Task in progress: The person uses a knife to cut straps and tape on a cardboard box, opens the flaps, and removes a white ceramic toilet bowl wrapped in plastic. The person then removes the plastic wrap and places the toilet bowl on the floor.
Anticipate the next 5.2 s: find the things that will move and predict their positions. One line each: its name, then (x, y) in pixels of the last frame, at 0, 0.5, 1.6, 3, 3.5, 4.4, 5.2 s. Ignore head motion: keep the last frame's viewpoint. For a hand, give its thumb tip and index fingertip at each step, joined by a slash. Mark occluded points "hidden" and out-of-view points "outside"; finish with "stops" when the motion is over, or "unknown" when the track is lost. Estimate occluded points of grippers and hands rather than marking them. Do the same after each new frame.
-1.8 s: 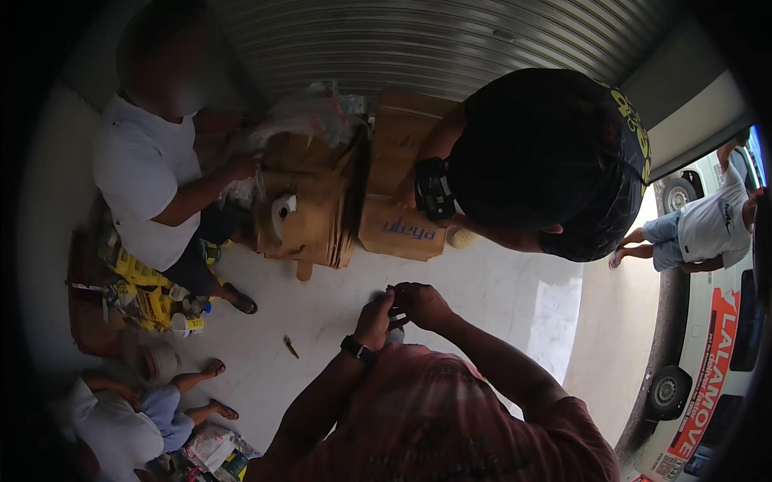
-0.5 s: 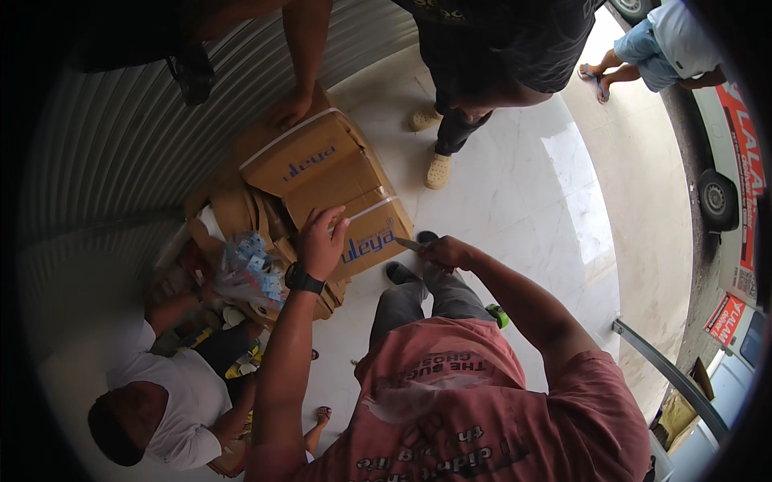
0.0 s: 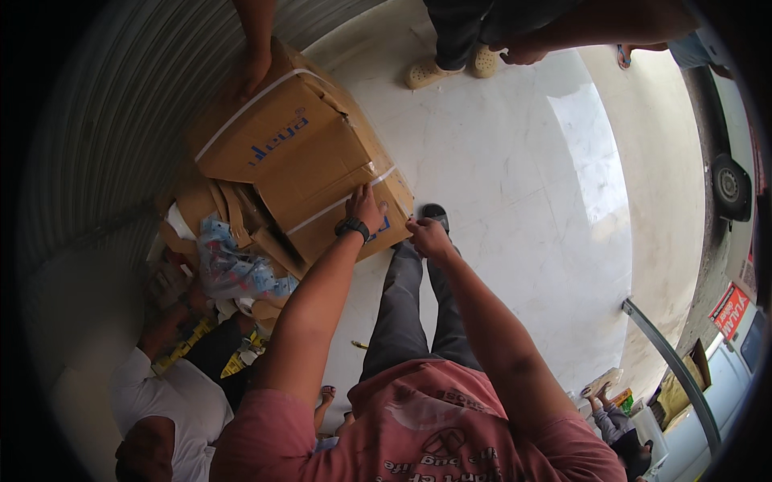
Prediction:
small knife: (413, 219) (434, 223) (516, 242) (435, 195) (417, 211) (378, 189) (375, 189)
white plastic packing strap: (338, 204) (338, 204) (338, 204) (338, 204) (338, 204) (338, 204) (357, 193)
left hand: (383, 205)/(366, 181) (385, 216)/(371, 205) (515, 363)/(516, 362) (477, 293)/(466, 291) (463, 335)/(454, 334) (371, 187)/(360, 174) (357, 191)/(359, 193)
right hand: (408, 222)/(410, 233) (441, 229)/(455, 232) (527, 247)/(538, 245) (439, 209)/(455, 216) (405, 209)/(415, 218) (376, 199)/(381, 203) (368, 194)/(368, 205)

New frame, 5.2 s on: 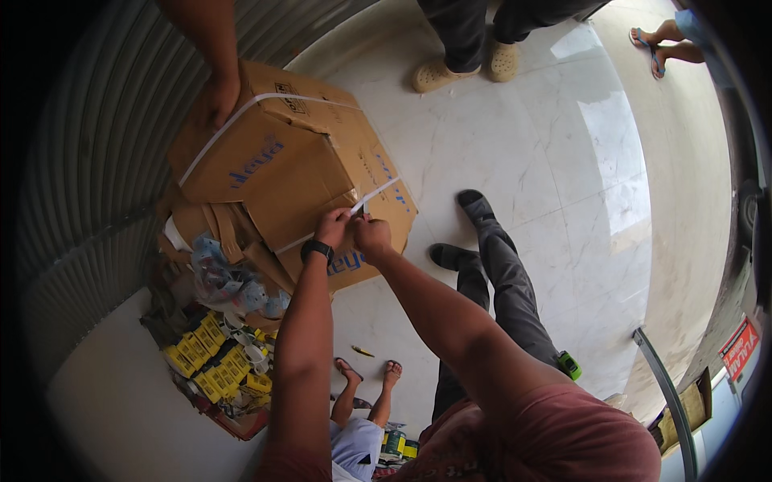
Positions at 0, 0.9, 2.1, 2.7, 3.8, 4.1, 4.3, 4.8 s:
small knife: (364, 212) (340, 212) (274, 114) (280, 119) (451, 221) (394, 192) (376, 187) (371, 192)
white plastic packing strap: (347, 213) (305, 240) (287, 253) stops
white plastic packing strap: (239, 114) (239, 114) (263, 115) (270, 122) (271, 215) stops
left hand: (347, 212)/(351, 212) (352, 233)/(356, 233) (254, 122)/(250, 124) (257, 121)/(262, 129) (338, 209)/(315, 185) (365, 213)/(346, 192) (361, 214)/(348, 197) (359, 208)/(347, 198)
right hand: (356, 219)/(356, 229) (350, 220)/(349, 227) (270, 117)/(281, 127) (273, 122)/(285, 130) (450, 237)/(458, 234) (402, 205)/(411, 204) (385, 193)/(393, 192) (380, 198)/(387, 199)

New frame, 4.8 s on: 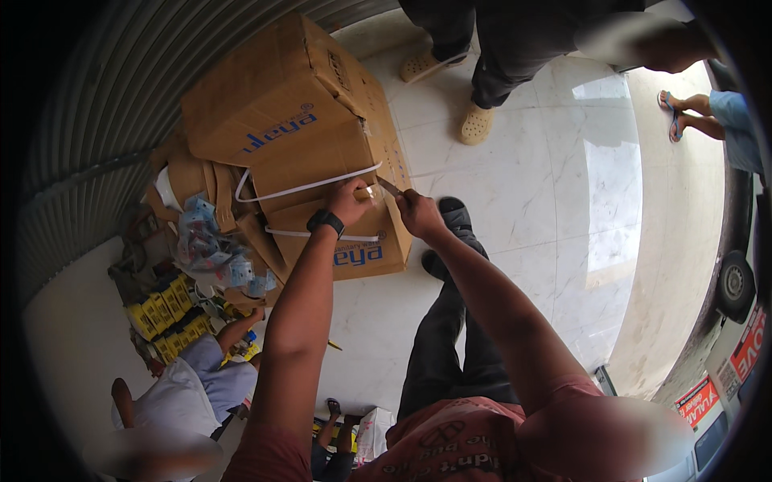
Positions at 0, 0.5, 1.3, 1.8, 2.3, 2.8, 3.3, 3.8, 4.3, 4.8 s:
small knife: (390, 188) (388, 147) (392, 164) (393, 172) (325, 44) (318, 50) (371, 102) (381, 205) (389, 213) (341, 194)
large cardboard box with blue logo: (304, 157) (304, 157) (304, 157) (304, 157) (304, 157) (304, 157) (319, 158) (309, 157) (320, 166) (341, 141)
left hand: (371, 202)/(361, 189) (370, 186)/(355, 194) (377, 202)/(357, 194) (375, 191)/(357, 197) (332, 95)/(273, 90) (323, 94)/(275, 80) (303, 78)/(275, 45) (294, 71)/(285, 50) (297, 235)/(290, 231) (322, 222)/(306, 203)
right hand: (399, 196)/(404, 199) (394, 160)/(402, 163) (402, 165)/(419, 173) (402, 168)/(412, 176) (329, 52)/(343, 73) (324, 53)/(344, 73) (377, 111)/(394, 131) (376, 224)/(385, 222) (380, 239)/(387, 234) (347, 214)/(357, 201)

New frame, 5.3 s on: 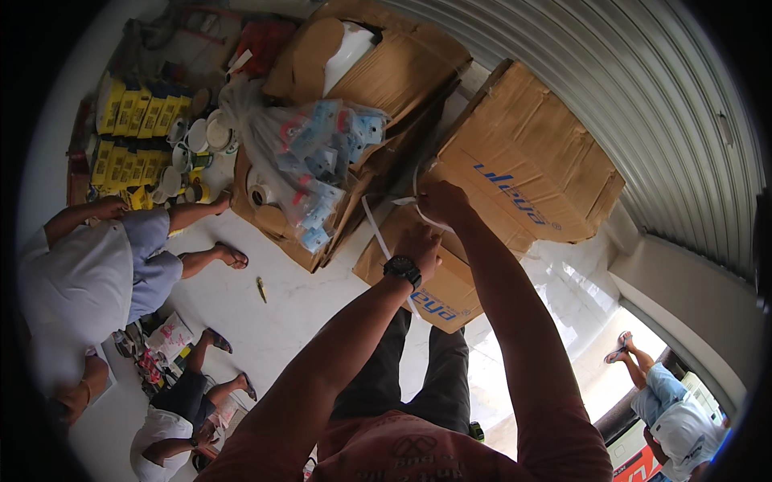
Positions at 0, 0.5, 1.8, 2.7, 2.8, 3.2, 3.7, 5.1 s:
small knife: (405, 201) (412, 182) hidden hidden hidden hidden hidden (560, 212)
large cardboard box with blue logo: (497, 205) (480, 213) (482, 228) (483, 239) (486, 239) (484, 247) (510, 253) (502, 176)
left hand: (436, 259)/(434, 237) (424, 327)/(400, 289) (392, 277)/(387, 261) (355, 341)/(357, 306) (354, 342)/(356, 307) (351, 348)/(354, 310) (580, 91)/(589, 90) (585, 91)/(540, 49)
right hand: (420, 200)/(422, 199) (427, 194)/(429, 192) (388, 198)/(392, 203) (463, 84)/(479, 79) (463, 78)/(469, 78) (448, 76)/(450, 78) unknown

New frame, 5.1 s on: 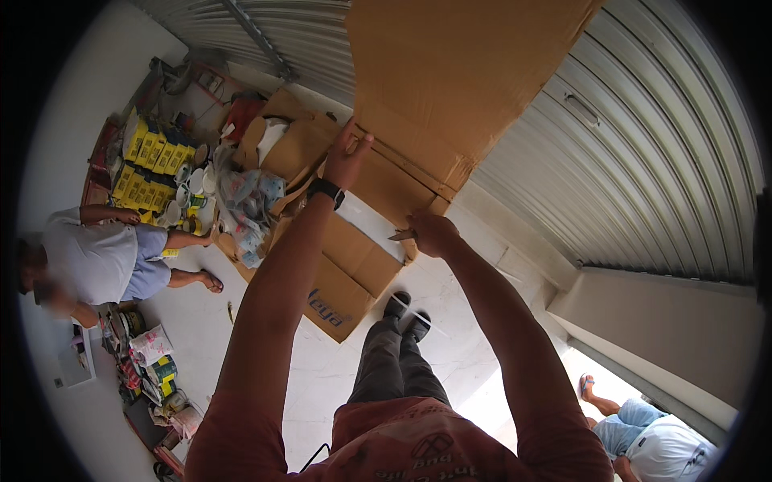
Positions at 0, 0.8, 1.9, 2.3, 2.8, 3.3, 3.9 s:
small knife: (402, 235) (443, 266) (463, 261) (433, 230) hidden hidden (395, 238)
large cardboard box with blue logo: (380, 217) (366, 212) (371, 222) (356, 228) (368, 235) (361, 250) (356, 253)
left hand: (369, 138)/(351, 119) (387, 168)/(394, 176) (392, 201)/(395, 208) (382, 221)/(379, 218) (387, 286)/(353, 286) (331, 331)/(306, 335) (307, 313)/(291, 319)
right hand: (417, 235)/(411, 223) (455, 259)/(445, 248) (466, 254)/(447, 241) (440, 236)/(426, 225) (382, 269)/(388, 266) (394, 256)/(400, 254) (393, 255)/(399, 248)

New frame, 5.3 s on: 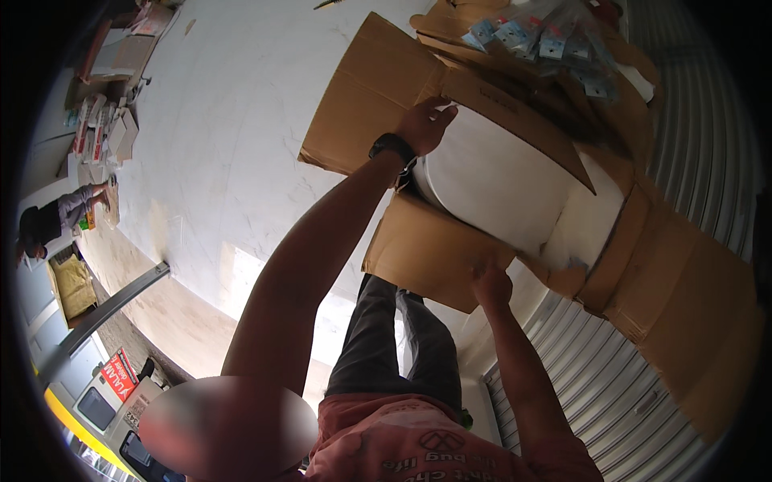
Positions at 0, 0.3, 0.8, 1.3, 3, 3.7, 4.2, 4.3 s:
large cardboard box with blue logo: (489, 193) (491, 185) (482, 174) (474, 157) (441, 159) (440, 168) (427, 169) (425, 172)
left hand: (454, 111)/(446, 104) (421, 188)/(415, 165) (412, 223)/(391, 210) (420, 180)/(415, 161) (386, 194)/(392, 190) (385, 184)/(392, 183) (390, 176)/(396, 179) (388, 174)/(394, 178)
right hand: (474, 271)/(490, 253) (477, 249)/(489, 234) (419, 220)/(428, 223) (424, 208)/(431, 212) (380, 206)/(385, 214) (383, 198)/(382, 203) (385, 192)/(386, 198) (380, 195)/(380, 201)

